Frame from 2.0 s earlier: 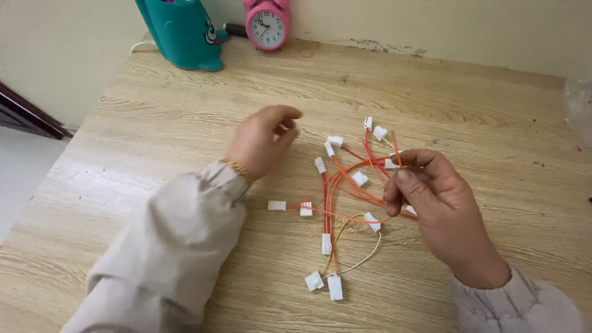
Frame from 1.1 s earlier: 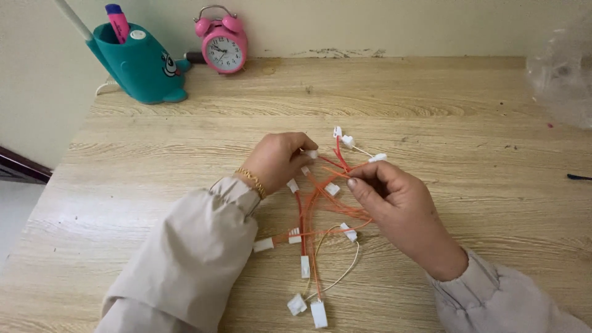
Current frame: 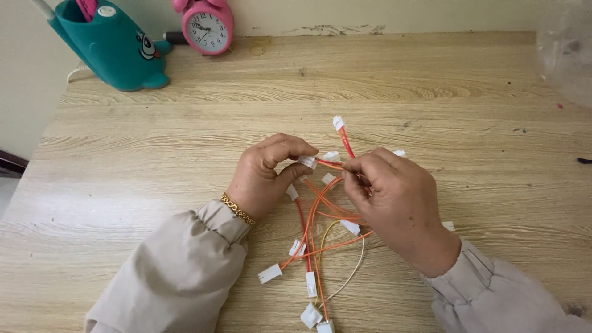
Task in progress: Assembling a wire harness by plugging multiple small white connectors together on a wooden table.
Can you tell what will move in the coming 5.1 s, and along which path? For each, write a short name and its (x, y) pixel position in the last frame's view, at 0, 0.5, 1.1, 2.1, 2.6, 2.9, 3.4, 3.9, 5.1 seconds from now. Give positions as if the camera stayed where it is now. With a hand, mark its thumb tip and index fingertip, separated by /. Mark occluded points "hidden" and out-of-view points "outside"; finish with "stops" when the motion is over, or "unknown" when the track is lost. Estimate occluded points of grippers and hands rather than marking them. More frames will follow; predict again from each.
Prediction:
right hand: (351, 171)/(346, 172) (349, 170)/(346, 173) (335, 163)/(332, 166) (326, 161)/(326, 161) (328, 164)/(327, 165) (328, 164)/(328, 165) (330, 165)/(328, 166) (326, 168)/(328, 168) (332, 165)/(333, 155)

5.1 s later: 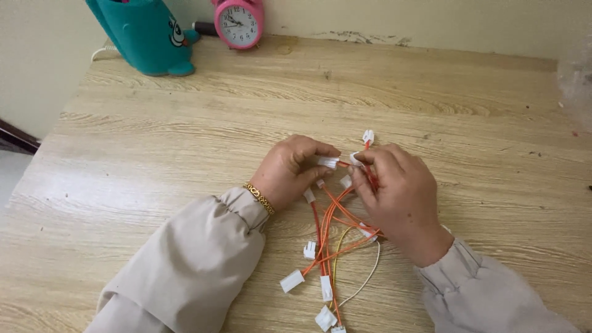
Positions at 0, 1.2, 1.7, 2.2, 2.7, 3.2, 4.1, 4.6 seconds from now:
bundle of orange and red wires with white connectors: (336, 208) (348, 204) (351, 206) (354, 206) (353, 206) (355, 205) (358, 210) (357, 215)
left hand: (332, 171)/(337, 153) (319, 152)/(328, 144) (331, 154)/(336, 151) (354, 172)/(358, 166) (356, 165)/(358, 163) (362, 171)/(361, 166) (314, 151)/(322, 141) (304, 252)/(317, 246)
right hand: (356, 168)/(359, 158) (380, 175)/(380, 169) (368, 187)/(375, 181) (385, 180)/(378, 177) (386, 178)/(376, 173) (380, 181)/(374, 176) (397, 157)/(392, 154) (403, 163)/(405, 165)

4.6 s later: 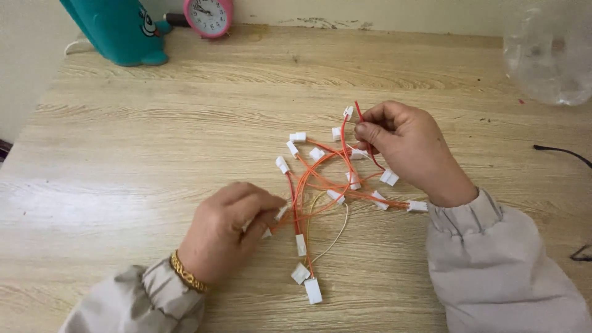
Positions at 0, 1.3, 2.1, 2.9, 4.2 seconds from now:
bundle of orange and red wires with white connectors: (322, 180) (339, 186) (343, 184) (337, 177) (303, 171)
left hand: (271, 209)/(282, 204) (350, 161)/(351, 161) (378, 191)/(377, 192) (350, 142)/(348, 137) (287, 126)/(293, 114)
right hand: (359, 129)/(361, 131) (380, 128)/(374, 125) (383, 126)/(378, 125) (370, 126)/(367, 121) (316, 143)/(316, 137)

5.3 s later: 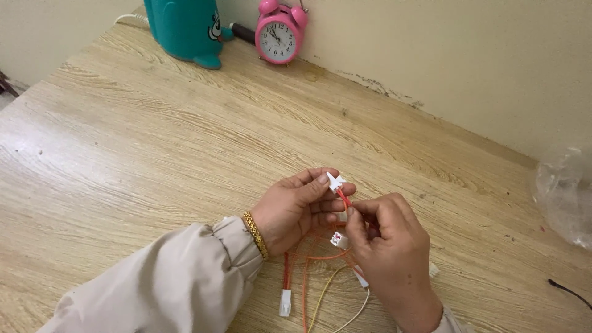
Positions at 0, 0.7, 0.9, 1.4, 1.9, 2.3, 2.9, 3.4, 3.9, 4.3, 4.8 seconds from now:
left hand: (327, 179)/(334, 175) (329, 182)/(334, 177) (334, 188)/(339, 183) (335, 186)/(338, 183) (334, 187)/(336, 184) (335, 192)/(336, 186) (332, 185)/(335, 180) (337, 192)/(339, 179) (338, 194)/(340, 182) stops

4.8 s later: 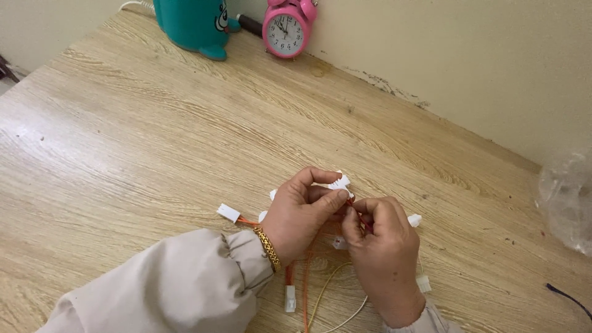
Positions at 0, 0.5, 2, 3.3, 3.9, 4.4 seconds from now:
bundle of orange and red wires with white connectors: (327, 243) (327, 242) (337, 239) (337, 239) (337, 239) (339, 235)
left hand: (345, 194)/(340, 183) (338, 187)/(339, 178) (284, 184)/(289, 164) (232, 156)/(236, 134) outside/(358, 279) outside/(348, 267)
right hand: (353, 211)/(358, 212) (349, 208)/(356, 201) (530, 284)/(523, 272) (446, 291)/(439, 281) (414, 293)/(412, 287) (373, 297)/(380, 286)

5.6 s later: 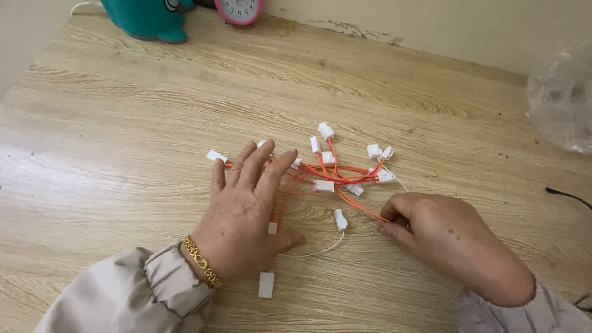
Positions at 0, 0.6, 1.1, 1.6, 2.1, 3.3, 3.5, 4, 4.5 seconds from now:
bundle of orange and red wires with white connectors: (322, 180) (319, 165) (314, 173) (312, 173) (317, 176) (292, 161) (294, 151) (288, 155) (229, 182)
left hand: (300, 243)/(292, 155) (296, 268)/(295, 164) (273, 246)/(267, 147) (260, 226)/(261, 150) (249, 208)/(270, 156) (195, 160)/(209, 125) (246, 196)/(225, 128) (255, 225)/(248, 155) (174, 187)/(185, 186)
right hand: (386, 230)/(389, 226) (403, 194)/(402, 190) (390, 231)/(390, 225) (411, 187)/(410, 188) (369, 189)/(384, 158) (330, 164)/(337, 154) (331, 152)/(338, 141) (322, 159)/(335, 159) (251, 206)/(249, 187)

